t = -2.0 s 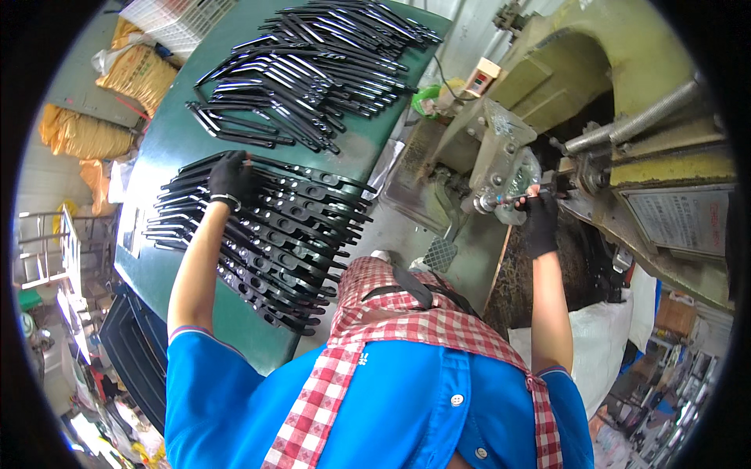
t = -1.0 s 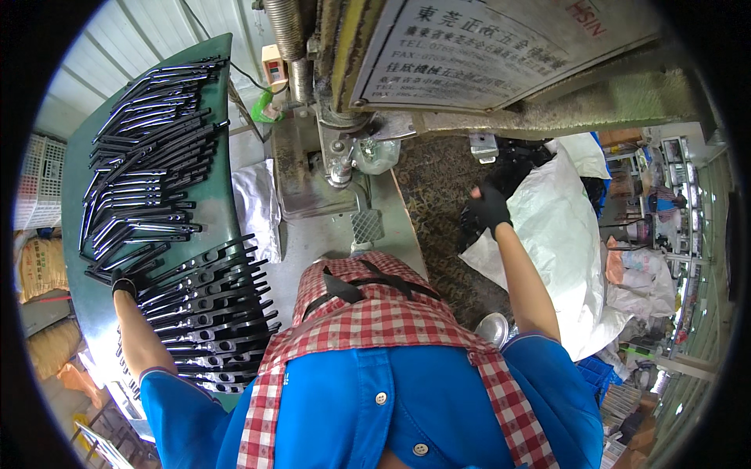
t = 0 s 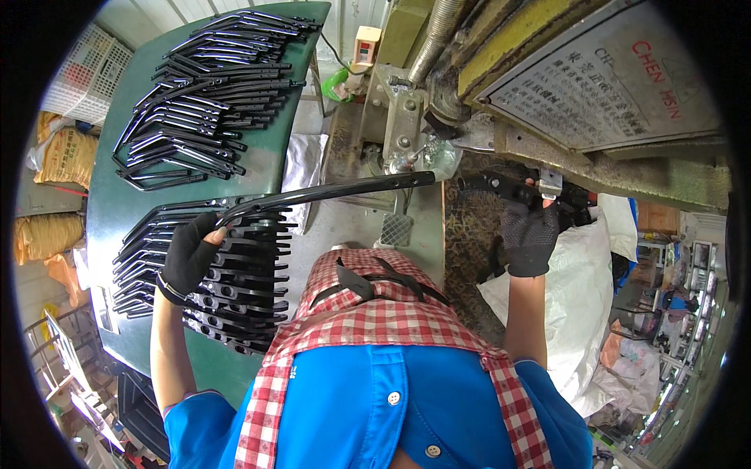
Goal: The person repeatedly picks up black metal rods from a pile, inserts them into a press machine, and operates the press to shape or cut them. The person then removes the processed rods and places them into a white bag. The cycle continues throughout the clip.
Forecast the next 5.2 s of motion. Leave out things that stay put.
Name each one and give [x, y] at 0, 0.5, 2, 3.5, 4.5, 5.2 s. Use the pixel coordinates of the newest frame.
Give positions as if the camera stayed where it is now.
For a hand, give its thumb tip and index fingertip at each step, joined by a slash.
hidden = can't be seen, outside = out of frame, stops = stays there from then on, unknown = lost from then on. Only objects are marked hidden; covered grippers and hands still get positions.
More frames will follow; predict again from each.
bent black metal rod: [299, 196] [319, 208] [284, 200] [300, 122] [204, 209] [171, 212]
black wiper arm head: [505, 188] [501, 201] [456, 203] [461, 162] [340, 191] [254, 200]
left hand: [222, 230]/[226, 225] [245, 235]/[246, 233] [242, 209]/[234, 220] [268, 120]/[254, 123] [233, 207]/[238, 193] [176, 191]/[172, 178]
right hand: [548, 197]/[539, 178] [553, 214]/[540, 200] [450, 220]/[462, 204] [457, 185]/[465, 161] [426, 157]/[435, 154] [445, 140]/[442, 141]

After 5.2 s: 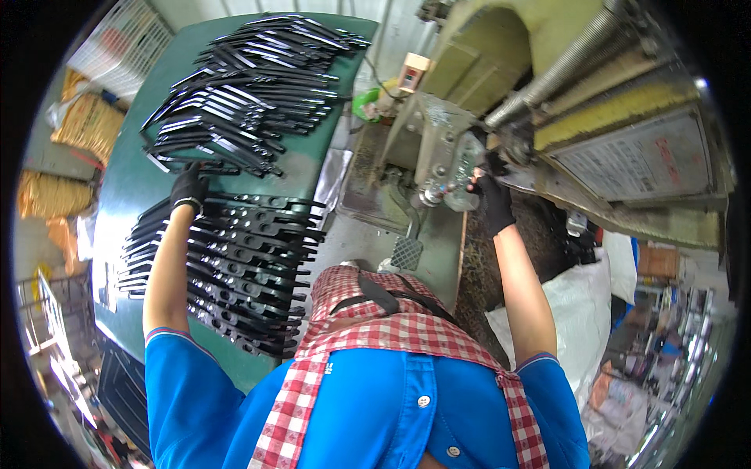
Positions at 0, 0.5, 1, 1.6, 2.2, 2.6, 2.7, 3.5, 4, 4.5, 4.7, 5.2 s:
bent black metal rod: [194, 170] [205, 176] [212, 143] [336, 180] [371, 227] [368, 199] [367, 200] [335, 217] [355, 142] [336, 123] [340, 120] [343, 132]
black wiper arm head: hidden hidden [567, 246] [570, 258] [520, 263] [517, 253] [515, 250] [478, 253] [500, 198] [493, 198] [495, 193] [489, 203]
left hand: [203, 180]/[200, 165] [210, 179]/[212, 171] [209, 157]/[212, 138] [347, 191]/[347, 173] [410, 250]/[400, 227] [401, 224]/[402, 207] [400, 226]/[400, 208] [399, 245]/[374, 232] [424, 174]/[401, 159] [426, 169]/[407, 158] [424, 165]/[416, 150] [404, 174]/[401, 160]
right hand: [475, 174]/[471, 175] [463, 179]/[465, 173] [562, 239]/[576, 234] [587, 266]/[581, 267] [585, 267]/[564, 264] [522, 281]/[525, 252] [518, 277]/[523, 250] [471, 274]/[484, 253] [491, 209]/[498, 184] [477, 212]/[489, 196] stops

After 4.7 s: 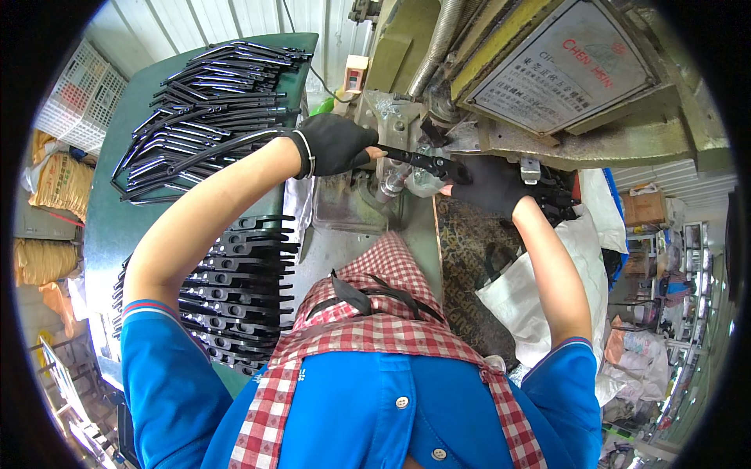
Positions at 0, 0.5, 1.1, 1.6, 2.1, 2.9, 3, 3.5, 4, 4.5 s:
bent black metal rod: [287, 132] [293, 143] [283, 140] [177, 272] [162, 303] hidden hidden hidden hidden hidden
black wiper arm head: [453, 170] [448, 181] [450, 172] [270, 254] [248, 292] hidden hidden hidden hidden hidden
bent black metal rod: hidden hidden [151, 203] [151, 203] [151, 203] [165, 200] [184, 201] [274, 176] [317, 202] [300, 192]
black wiper arm head: hidden hidden hidden hidden hidden hidden hidden [520, 204] [481, 209] [444, 181]
left hand: [374, 157]/[366, 146] [360, 171]/[355, 158] [382, 170]/[385, 144] [205, 269]/[208, 263] [167, 298]/[170, 288] [172, 211]/[172, 196] [183, 207]/[185, 193] [299, 185]/[291, 173] [382, 213]/[370, 213] [363, 204]/[353, 198]
right hand: [441, 192]/[455, 180] [440, 195]/[452, 173] [424, 203]/[426, 201] [418, 172]/[424, 171] [440, 152]/[438, 153] [477, 202]/[484, 189] [510, 215]/[515, 196] [512, 202]/[514, 186] [502, 229]/[493, 193] [445, 261]/[450, 244]

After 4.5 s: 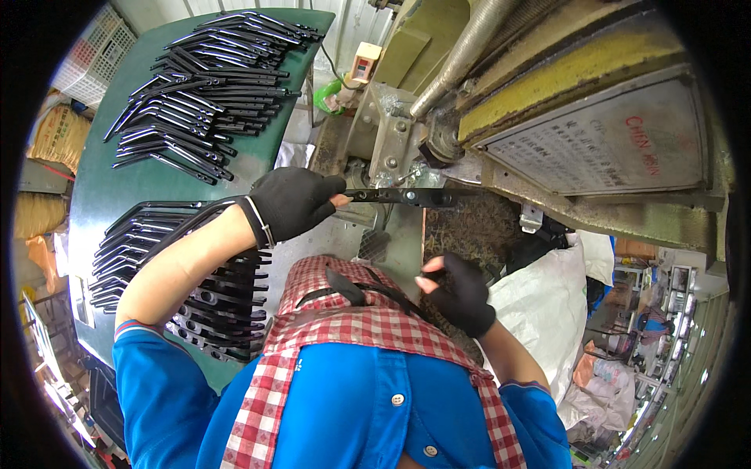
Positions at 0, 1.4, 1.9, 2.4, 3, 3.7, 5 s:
bent black metal rod: [276, 197] [294, 147] [276, 137] [278, 138] [174, 229] hidden hidden
black wiper arm head: [437, 197] [442, 188] [432, 185] [440, 195] [308, 212] hidden hidden
left hand: [346, 210]/[337, 200] [265, 145]/[248, 146] [313, 153]/[317, 135] [322, 157]/[322, 141] [210, 220]/[221, 204] [179, 182]/[181, 168] [358, 207]/[360, 185]
right hand: [424, 279]/[432, 261] [422, 199]/[427, 183] [417, 197]/[435, 177] [395, 236]/[397, 228] [415, 176]/[420, 169] [423, 170]/[425, 160] [553, 236]/[550, 222]

